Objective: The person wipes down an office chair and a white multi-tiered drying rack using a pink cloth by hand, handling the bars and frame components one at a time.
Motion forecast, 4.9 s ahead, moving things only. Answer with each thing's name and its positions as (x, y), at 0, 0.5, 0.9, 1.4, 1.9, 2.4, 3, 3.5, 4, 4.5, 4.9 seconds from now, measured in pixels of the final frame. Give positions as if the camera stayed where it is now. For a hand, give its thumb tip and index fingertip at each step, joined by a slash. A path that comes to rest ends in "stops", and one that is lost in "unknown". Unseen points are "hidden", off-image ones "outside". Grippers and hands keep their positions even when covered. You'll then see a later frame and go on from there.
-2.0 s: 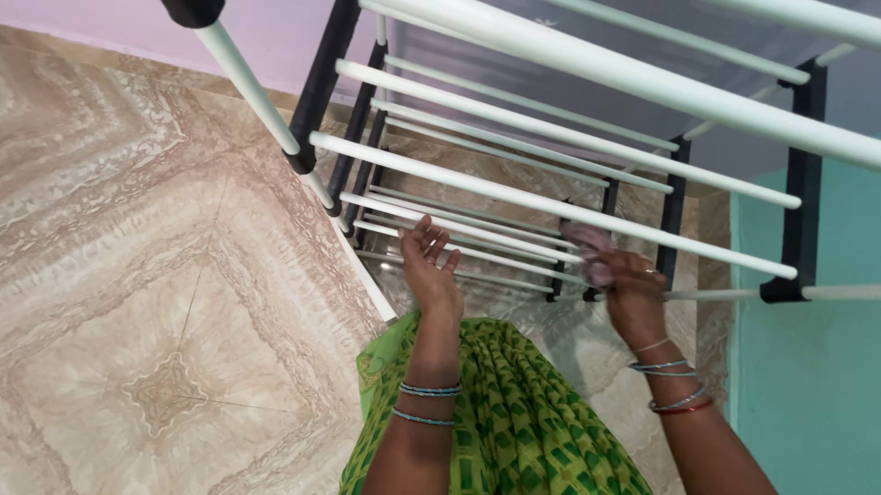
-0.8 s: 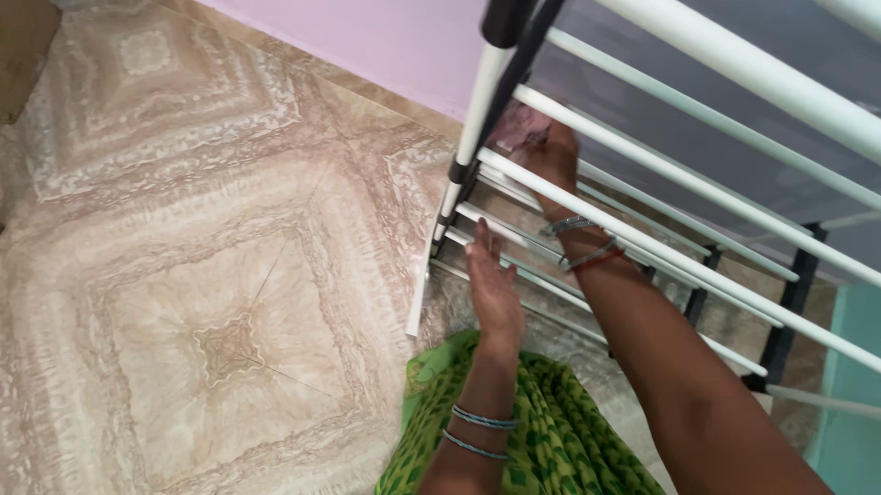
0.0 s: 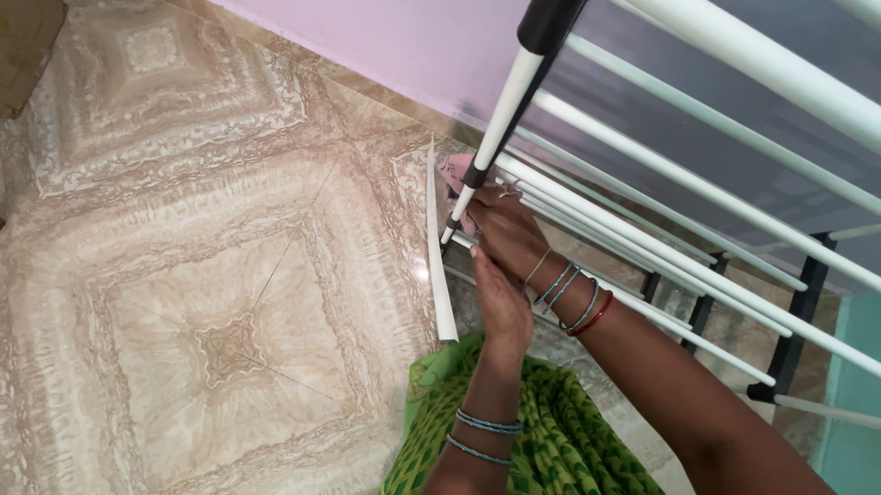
pink cloth: (461, 179) (534, 76) (503, 139) (497, 212) (459, 203) (532, 91) (466, 189) (515, 226) (616, 280) (707, 326) (630, 295)
left hand: (471, 251)/(490, 224) (475, 254)/(487, 228) (471, 253)/(486, 228) (456, 259)/(476, 234) (461, 253)/(482, 221) (463, 258)/(480, 228) (462, 254)/(490, 219) (469, 250)/(494, 225) (487, 248)/(511, 226) (495, 246)/(515, 233) (506, 245)/(516, 234)
right hand: (474, 212)/(464, 200) (532, 111)/(531, 60) (483, 152)/(481, 149) (508, 194)/(493, 174) (471, 215)/(459, 199) (532, 81)/(532, 70) (464, 196)/(461, 182) (536, 250)/(515, 234) (638, 307)/(618, 291) (715, 350)/(709, 325) (632, 334)/(622, 291)

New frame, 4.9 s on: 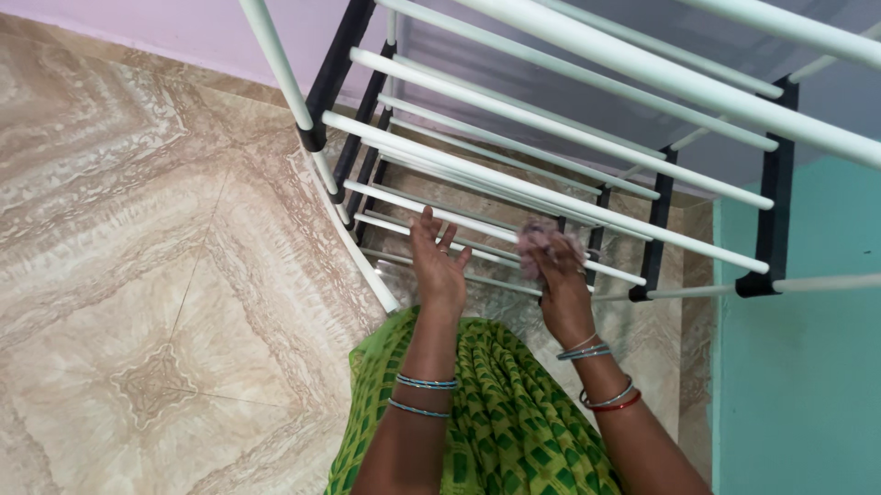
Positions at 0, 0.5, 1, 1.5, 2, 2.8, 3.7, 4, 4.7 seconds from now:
pink cloth: (545, 245) (633, 227) (550, 207) (380, 165) (381, 159) (574, 243) (528, 157) (552, 166) (562, 164)
left hand: (411, 222)/(426, 209) (423, 216)/(439, 194) (424, 216)/(437, 199) (382, 218)/(391, 194) (365, 216)/(381, 190) (439, 208)/(447, 187) (519, 189)/(519, 156) (519, 196)/(522, 165) (525, 213)/(519, 173)
right hand: (555, 281)/(537, 243) (623, 238)/(643, 215) (537, 216)/(540, 211) (383, 182)/(380, 170) (384, 178)/(375, 169) (574, 247)/(573, 233) (598, 202)/(604, 184) (600, 199)/(609, 178) (545, 185)/(556, 156)

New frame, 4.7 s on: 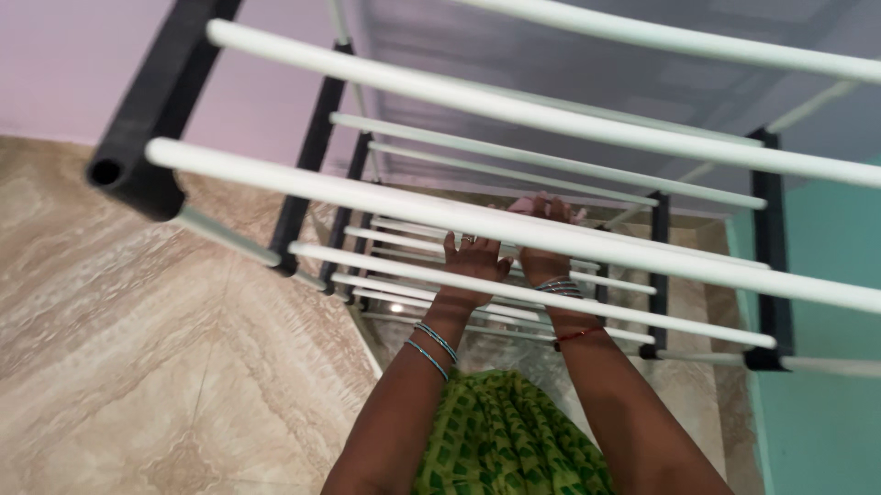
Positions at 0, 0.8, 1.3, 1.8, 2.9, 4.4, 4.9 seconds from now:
pink cloth: (540, 208) (468, 216) (425, 221) (561, 237) (566, 206) (496, 254) (597, 299)
left hand: (508, 261)/(497, 222) (366, 228)/(339, 185) (385, 234)/(362, 189) (390, 232)/(377, 191) (515, 226)/(505, 181) (462, 327)/(448, 281) (447, 348)/(436, 300)
right hand: (526, 230)/(532, 201) (353, 195)/(350, 185) (432, 213)/(430, 203) (563, 221)/(563, 211) (545, 196)/(545, 186) (491, 270)/(471, 270) (594, 321)/(580, 301)

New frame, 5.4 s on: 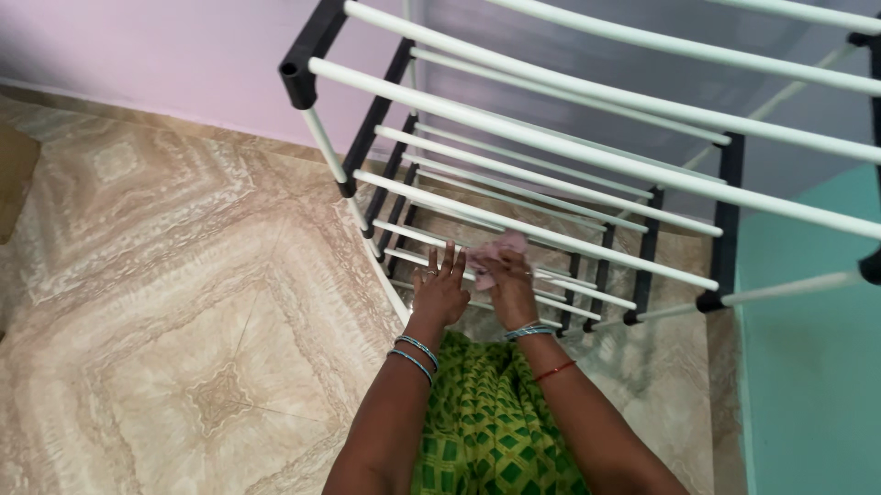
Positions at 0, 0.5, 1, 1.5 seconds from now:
pink cloth: (497, 256) (440, 231) (417, 244) (416, 252)
left hand: (464, 291)/(460, 248) (403, 270)/(396, 227) (396, 252)/(397, 221) (408, 271)/(399, 237)
right hand: (496, 284)/(482, 258) (440, 251)/(424, 226) (422, 251)/(412, 231) (425, 262)/(408, 239)

